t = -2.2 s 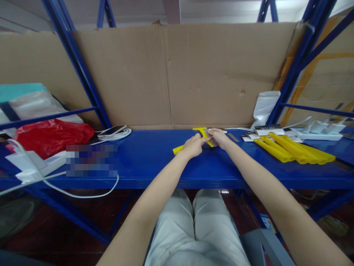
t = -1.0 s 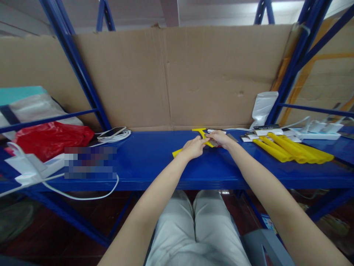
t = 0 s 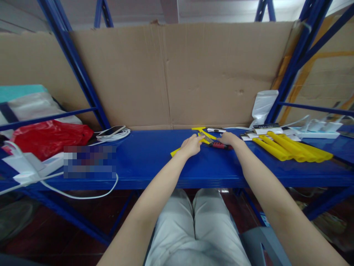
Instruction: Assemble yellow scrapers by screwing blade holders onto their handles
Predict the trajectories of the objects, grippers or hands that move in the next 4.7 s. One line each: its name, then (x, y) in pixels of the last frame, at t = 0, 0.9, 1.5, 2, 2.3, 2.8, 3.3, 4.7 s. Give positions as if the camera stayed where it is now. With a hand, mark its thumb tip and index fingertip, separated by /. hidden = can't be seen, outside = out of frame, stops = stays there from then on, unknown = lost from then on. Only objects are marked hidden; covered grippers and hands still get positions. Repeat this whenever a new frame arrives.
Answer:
yellow blade holder plate: hidden hidden (214, 136) (218, 129) (213, 131) (207, 139) (208, 140) (206, 138)
right hand: (217, 139)/(221, 139) (212, 138)/(212, 138) (219, 138)/(218, 137) (217, 123)/(217, 126) (213, 127)/(211, 128) (206, 133)/(206, 136) (205, 133)/(208, 134) (203, 133)/(205, 136)

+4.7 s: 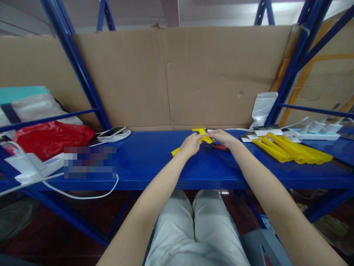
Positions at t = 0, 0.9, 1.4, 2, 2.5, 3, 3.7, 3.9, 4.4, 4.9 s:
yellow blade holder plate: (206, 139) (210, 141) (209, 142) (210, 143) (211, 144) (211, 145) (211, 146) (211, 146) (208, 141) (205, 139)
left hand: (200, 142)/(204, 136) (204, 144)/(208, 138) (203, 145)/(207, 139) (205, 146)/(209, 141) (205, 146)/(209, 141) (205, 147)/(209, 142) (204, 147)/(209, 141) (204, 147)/(209, 141) (202, 142)/(204, 135) (199, 143)/(202, 134)
right hand: (203, 134)/(205, 137) (204, 134)/(205, 136) (225, 132)/(222, 130) (222, 139)/(219, 136) (222, 139)/(224, 138) (217, 134)/(217, 136) (208, 137)/(208, 138) (207, 137)/(207, 138) (204, 136)/(205, 138) (204, 135)/(205, 138)

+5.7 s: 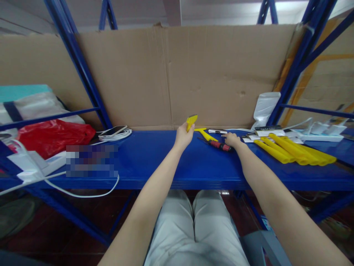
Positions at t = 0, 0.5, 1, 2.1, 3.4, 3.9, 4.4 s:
yellow scraper handle: (188, 129) (186, 141) (191, 152) stops
yellow blade holder plate: (192, 120) (185, 123) (198, 137) (198, 136) (192, 134) stops
red and black screwdriver: (220, 146) (220, 146) (220, 146) (220, 146) (214, 129) (225, 122) (223, 123)
left hand: (192, 124)/(193, 124) (190, 127)/(188, 128) (201, 140)/(201, 139) (203, 140)/(203, 140) (197, 138)/(196, 137) stops
right hand: (225, 139)/(221, 136) (228, 139)/(226, 140) (226, 140)/(224, 141) (206, 139)/(206, 134) (215, 125)/(218, 127) (238, 108)/(235, 113) (234, 109)/(235, 115)

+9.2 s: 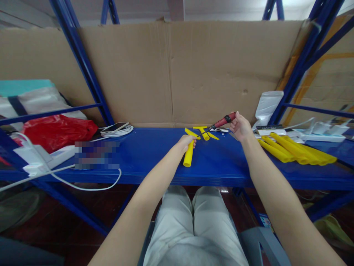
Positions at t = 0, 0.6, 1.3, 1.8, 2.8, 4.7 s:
right hand: (234, 109)/(233, 114) (235, 110)/(236, 118) (234, 110)/(236, 115) (235, 109)/(233, 116) (233, 110)/(236, 117) (232, 112)/(236, 121)

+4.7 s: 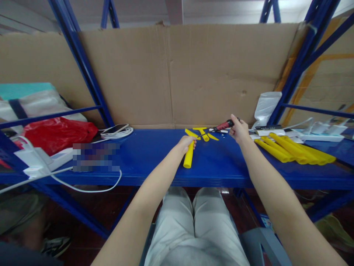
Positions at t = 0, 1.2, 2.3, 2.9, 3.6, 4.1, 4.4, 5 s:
yellow blade holder plate: (192, 134) (190, 133) (192, 130) (200, 133) (201, 134) (201, 134) (201, 134) (205, 137)
red and black screwdriver: (224, 126) (222, 132) (207, 145) stops
left hand: (197, 139)/(196, 138) (194, 137)/(195, 136) (197, 134)/(197, 131) (201, 139)/(201, 131) (201, 140)/(202, 132) (201, 140)/(202, 132) (201, 140)/(202, 132) (204, 143)/(207, 135)
right hand: (231, 113)/(236, 122) (227, 119)/(232, 125) (225, 138)/(225, 139) (224, 138)/(223, 133) (227, 138)/(226, 133) (229, 140)/(226, 137) (227, 140)/(222, 137) (209, 136)/(210, 133)

